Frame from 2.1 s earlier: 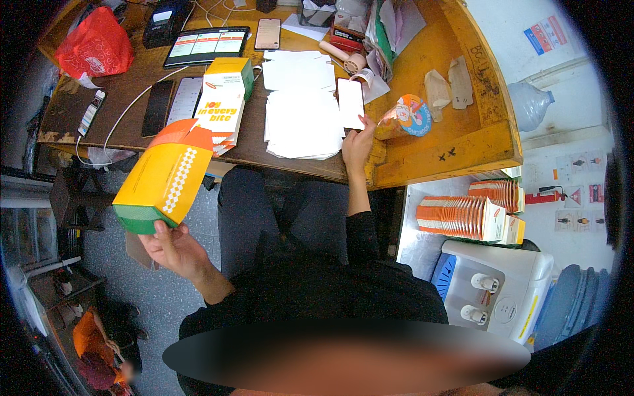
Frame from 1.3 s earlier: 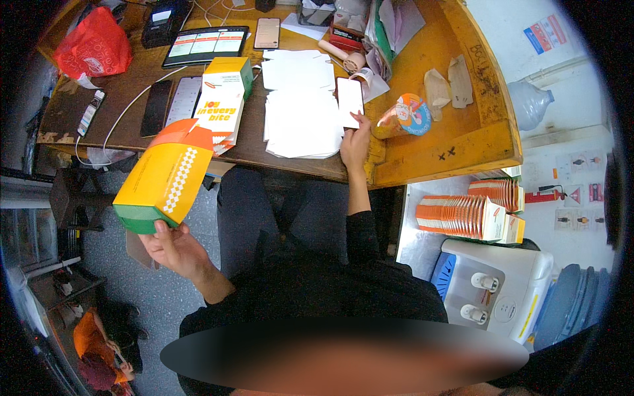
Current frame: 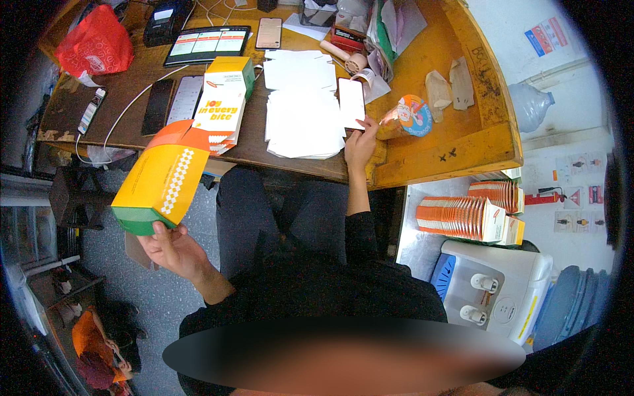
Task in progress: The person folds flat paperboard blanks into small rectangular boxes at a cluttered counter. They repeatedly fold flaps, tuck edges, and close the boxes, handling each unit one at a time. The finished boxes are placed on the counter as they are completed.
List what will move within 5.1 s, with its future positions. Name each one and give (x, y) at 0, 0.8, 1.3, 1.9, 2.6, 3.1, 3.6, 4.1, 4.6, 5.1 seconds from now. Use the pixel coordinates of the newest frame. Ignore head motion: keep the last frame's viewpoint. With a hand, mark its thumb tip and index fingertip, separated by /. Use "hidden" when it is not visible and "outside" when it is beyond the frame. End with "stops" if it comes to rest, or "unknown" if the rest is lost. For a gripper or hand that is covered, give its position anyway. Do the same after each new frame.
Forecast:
yellow, orange and green paperboard box: (163, 179) (163, 178) (162, 178) (163, 179) (164, 178) (163, 178) (160, 179) (167, 179) (216, 190) (184, 179)
left hand: (151, 224)/(140, 209) (151, 224)/(138, 209) (150, 223)/(137, 208) (150, 224)/(137, 209) (152, 223)/(139, 208) (151, 222)/(138, 208) (150, 224)/(137, 210) (153, 222)/(138, 208) (156, 211)/(168, 191) (215, 206)/(182, 189)
right hand: (360, 131)/(366, 119) (360, 128)/(369, 117) (361, 131)/(371, 120) (358, 126)/(368, 115) (352, 124)/(362, 114) (355, 127)/(364, 115) (347, 125)/(360, 107) (348, 119)/(367, 105) (254, 166)/(249, 160) (231, 186)/(222, 181)

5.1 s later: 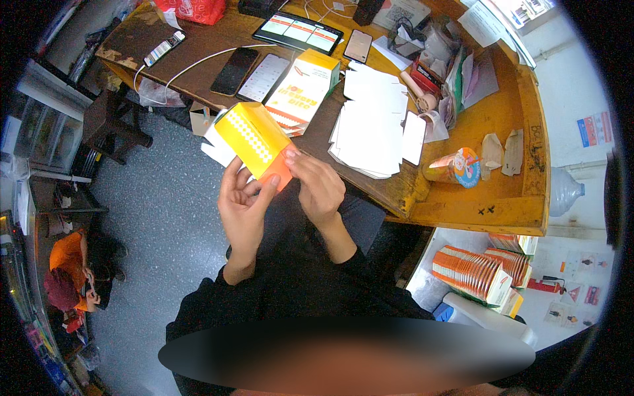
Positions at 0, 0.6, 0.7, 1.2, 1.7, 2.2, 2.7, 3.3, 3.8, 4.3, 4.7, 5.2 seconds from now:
yellow, orange and green paperboard box: (253, 145) (254, 157) (259, 155) (256, 162) (246, 146) (258, 138) (259, 156) (227, 149) (287, 98) (233, 192) (228, 192) (218, 174)
left hand: (273, 181)/(245, 152) (274, 165)/(267, 167) (283, 170)/(277, 170) (281, 182)/(277, 177) (279, 186)/(266, 172) (290, 169)/(288, 153) (279, 164)/(278, 155) (240, 158)/(231, 151) (306, 187)/(305, 161) (281, 166)/(282, 159) (275, 166)/(280, 160) (267, 170)/(256, 152)
right hand: (294, 169)/(291, 160) (300, 167)/(302, 158) (297, 172)/(300, 161) (300, 182)/(295, 169) (286, 177)/(291, 152) (309, 155)/(306, 145) (293, 160)/(292, 151) (270, 198)/(275, 165) (314, 156)/(309, 148) (309, 166)/(303, 157) (303, 169)/(296, 163) (288, 181)/(273, 160)

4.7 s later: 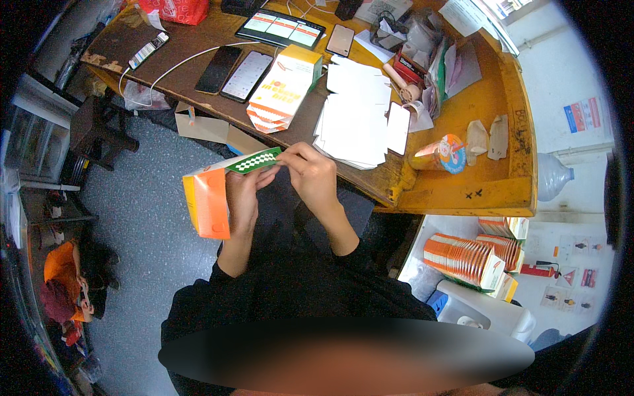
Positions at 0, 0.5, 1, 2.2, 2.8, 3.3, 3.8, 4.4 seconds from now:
yellow, orange and green paperboard box: (216, 188) (205, 171) (259, 170) (275, 193) (263, 181) (231, 185) (269, 167) (282, 211)
left hand: (261, 160)/(265, 155) (253, 164)/(242, 147) (218, 177)/(228, 150) (261, 159)/(252, 159) (266, 175)/(266, 171) (268, 175)/(255, 163) (285, 198)/(284, 167) (262, 164)/(262, 163)
right hand: (289, 162)/(281, 157) (275, 174)/(259, 154) (297, 156)/(298, 145) (296, 156)/(292, 149) (286, 170)/(285, 160) (282, 180)/(274, 170) (291, 166)/(297, 143) (298, 165)/(292, 163)

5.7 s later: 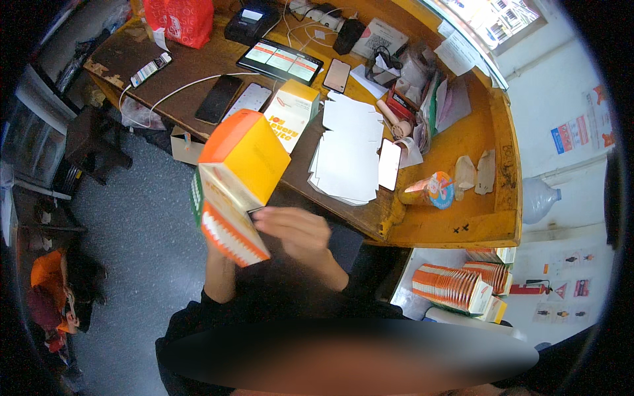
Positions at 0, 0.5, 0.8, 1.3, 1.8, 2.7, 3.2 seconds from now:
yellow, orange and green paperboard box: (239, 181) (291, 90) (289, 104) (286, 118) stops
flat white-backed paperboard blank: (348, 148) (348, 148) (348, 148) (348, 148) (348, 148) (348, 148) (375, 164)
left hand: (218, 203)/(231, 187) (279, 113)/(269, 97) (249, 108)/(266, 105) (270, 133)/(257, 117) (291, 151)/(270, 131) (291, 130)/(281, 117) (306, 170)/(304, 165)
right hand: (274, 221)/(265, 205) (303, 97)/(335, 68) (300, 106)/(323, 78) (293, 131)/(307, 95) (290, 136)/(308, 97) (325, 174)/(326, 173) (392, 163)/(388, 160)

